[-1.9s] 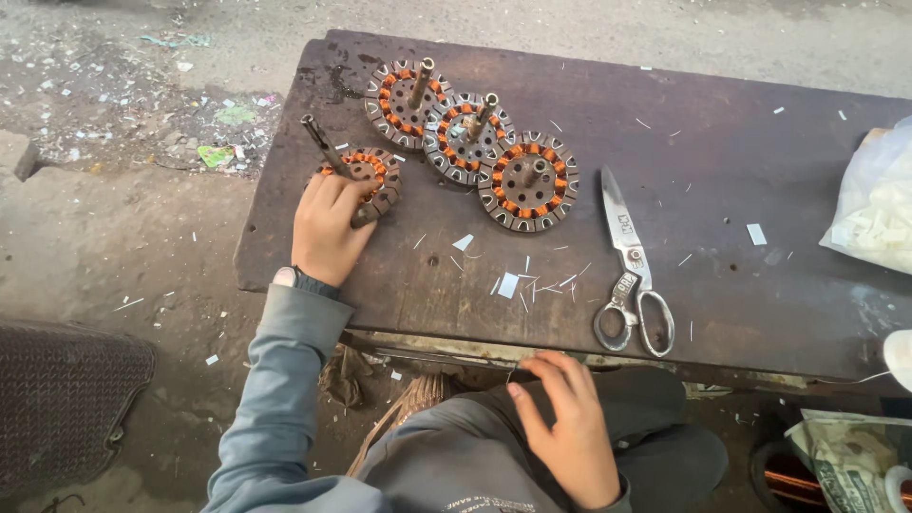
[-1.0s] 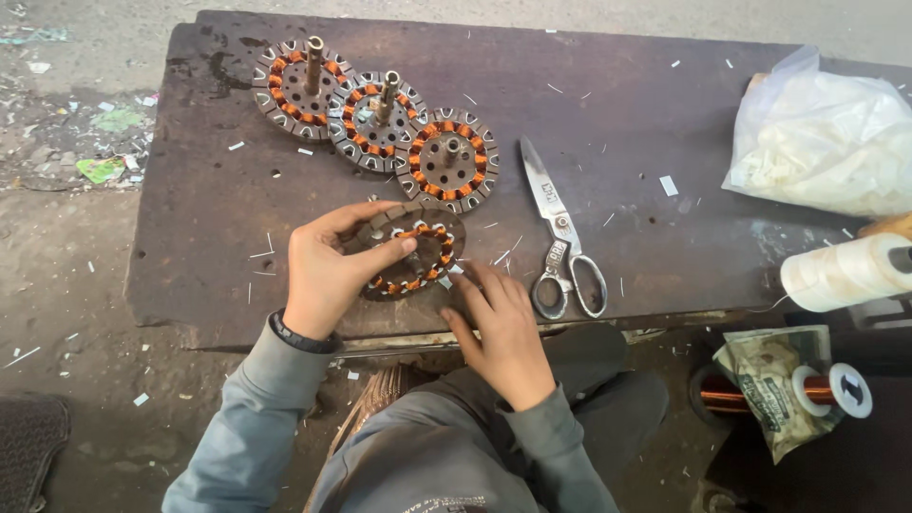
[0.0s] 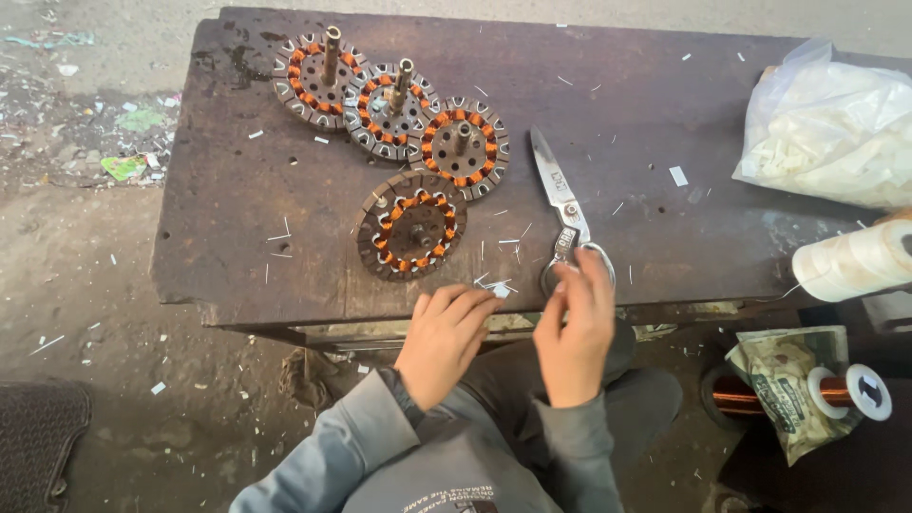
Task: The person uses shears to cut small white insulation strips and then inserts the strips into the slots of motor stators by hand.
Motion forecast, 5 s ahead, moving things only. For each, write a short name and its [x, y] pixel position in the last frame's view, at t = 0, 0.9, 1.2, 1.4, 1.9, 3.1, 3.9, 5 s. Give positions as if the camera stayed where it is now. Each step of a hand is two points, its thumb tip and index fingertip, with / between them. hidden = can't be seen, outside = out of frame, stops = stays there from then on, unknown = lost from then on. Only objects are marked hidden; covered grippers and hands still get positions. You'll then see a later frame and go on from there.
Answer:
large metal shears: [570, 214] [544, 339] [542, 349] [545, 351] [537, 360] [542, 355] [532, 356] [545, 370]
small white insulation strip: [500, 291] [539, 263] [549, 287] [550, 293] [550, 291] [543, 267] [540, 261] [557, 303]
left hand: [484, 332]/[499, 299] [538, 269]/[539, 254] [548, 293]/[552, 282] [549, 300]/[553, 288] [548, 294]/[547, 284] [548, 280]/[546, 267] [534, 266]/[536, 251] [549, 307]/[553, 294]
right hand: [559, 290]/[559, 263] [507, 391]/[510, 386] [493, 384]/[516, 390] [498, 377]/[521, 393] [493, 378]/[510, 396] [493, 378]/[512, 394] [497, 423]/[500, 410] [503, 433]/[510, 402]

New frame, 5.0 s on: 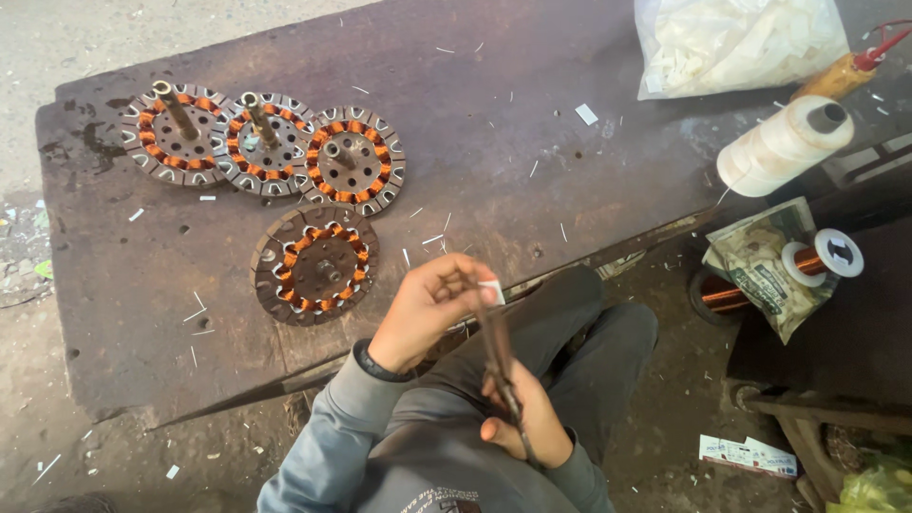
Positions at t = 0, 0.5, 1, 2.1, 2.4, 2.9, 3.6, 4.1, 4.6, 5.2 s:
large metal shears: [500, 363] [488, 361] [503, 362] [505, 356] [493, 360] [500, 351] [535, 250] [493, 199] [466, 194] [466, 194]
small white insulation strip: [492, 291] [460, 271] [490, 297] [481, 274] [473, 266] [488, 277] [457, 261] [471, 250] [492, 259] [458, 257]
left hand: [488, 297]/[489, 280] [463, 279]/[456, 260] [491, 309]/[481, 290] [480, 284]/[476, 260] [474, 271]/[473, 253] [487, 286]/[480, 260] [452, 269]/[444, 252] [460, 264]/[462, 249] [479, 263]/[485, 256] [454, 265]/[453, 265]
right hand: [484, 435]/[489, 397] [479, 443]/[484, 415] [473, 419]/[494, 414] [477, 413]/[485, 403] [467, 425]/[477, 405] [480, 419]/[490, 406] [520, 303]/[552, 314] [513, 257]/[521, 237] [500, 274]/[503, 255] [466, 260]/[470, 253]

